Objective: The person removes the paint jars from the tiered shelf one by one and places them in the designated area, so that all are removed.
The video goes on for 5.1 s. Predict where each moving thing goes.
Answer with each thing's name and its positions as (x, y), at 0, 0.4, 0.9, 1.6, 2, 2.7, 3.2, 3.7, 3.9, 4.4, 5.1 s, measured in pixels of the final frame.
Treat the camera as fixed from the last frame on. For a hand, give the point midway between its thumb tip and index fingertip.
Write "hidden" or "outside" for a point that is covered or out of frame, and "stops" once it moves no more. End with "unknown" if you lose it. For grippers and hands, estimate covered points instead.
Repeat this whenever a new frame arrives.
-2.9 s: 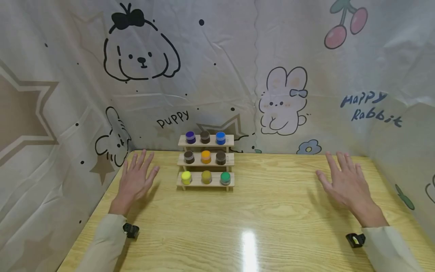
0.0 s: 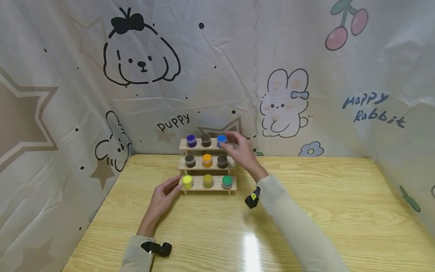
blue paint jar: (222, 141) (222, 141) (224, 140) (240, 142) (247, 155) (249, 163) stops
right hand: (222, 139) (222, 139) (224, 138) (240, 142) (247, 153) (248, 161) (250, 163) (255, 160) (256, 155) (238, 147) (211, 139)

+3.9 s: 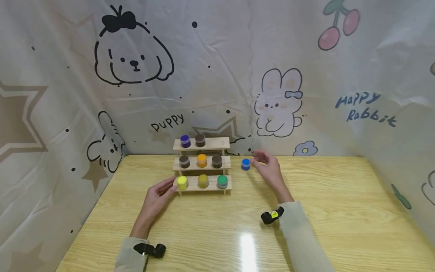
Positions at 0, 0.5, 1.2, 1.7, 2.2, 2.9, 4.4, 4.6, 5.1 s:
brown paint jar: (200, 141) (200, 141) (200, 141) (200, 140) (201, 140) (219, 142) (262, 151) (265, 152) (267, 158)
right hand: (251, 155) (233, 147) (206, 139) (200, 138) (200, 138) (218, 140) (261, 149) (265, 150) (266, 156)

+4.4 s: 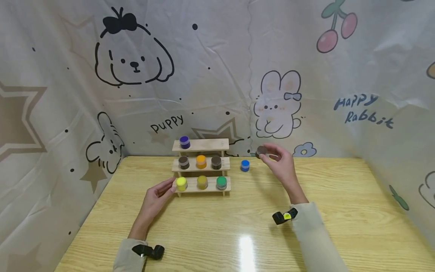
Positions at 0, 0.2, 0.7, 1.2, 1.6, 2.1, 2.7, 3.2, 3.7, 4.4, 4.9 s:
brown paint jar: (261, 152) (265, 153) (266, 159) (266, 165) stops
right hand: (261, 150) (264, 151) (265, 157) (265, 163) (263, 164) (264, 163) (263, 153) (246, 154) (221, 144) (194, 137) (185, 140)

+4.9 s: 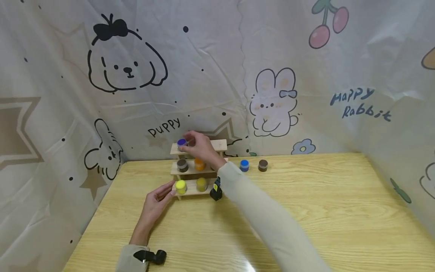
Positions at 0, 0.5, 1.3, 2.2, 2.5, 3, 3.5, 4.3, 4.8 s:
purple paint jar: (182, 144) (182, 145) (197, 143) (232, 151) (244, 154) (262, 154) (274, 156) (276, 163) (277, 165)
right hand: (183, 142) (183, 143) (197, 141) (232, 151) (242, 153) (261, 153) (273, 155) (275, 160) (276, 162)

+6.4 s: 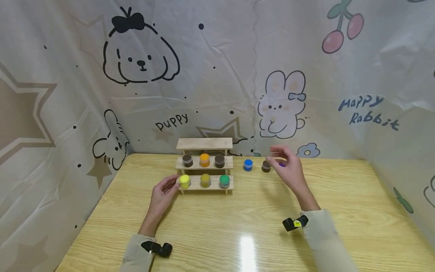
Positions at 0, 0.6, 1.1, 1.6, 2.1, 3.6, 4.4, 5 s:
dark brown paint jar: (220, 161) (220, 161) (220, 161) (219, 160) (221, 160) (245, 170) (251, 179) (249, 181)
right hand: (268, 153) (237, 158) (222, 155) (218, 158) (219, 158) (243, 168) (249, 176) (249, 179)

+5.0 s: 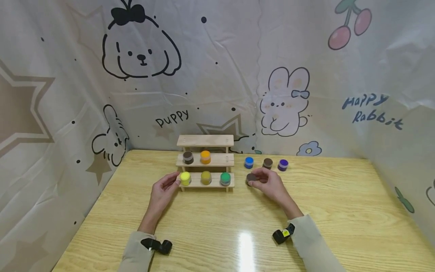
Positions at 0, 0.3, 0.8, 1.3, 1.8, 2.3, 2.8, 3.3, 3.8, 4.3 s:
orange paint jar: (205, 156) (205, 156) (205, 156) (205, 156) (205, 156) (205, 156) (206, 157) (208, 157) (218, 159) (234, 165)
right hand: (250, 177) (250, 176) (250, 173) (239, 165) (220, 159) (206, 154) (205, 155) (207, 155) (217, 158) (231, 163)

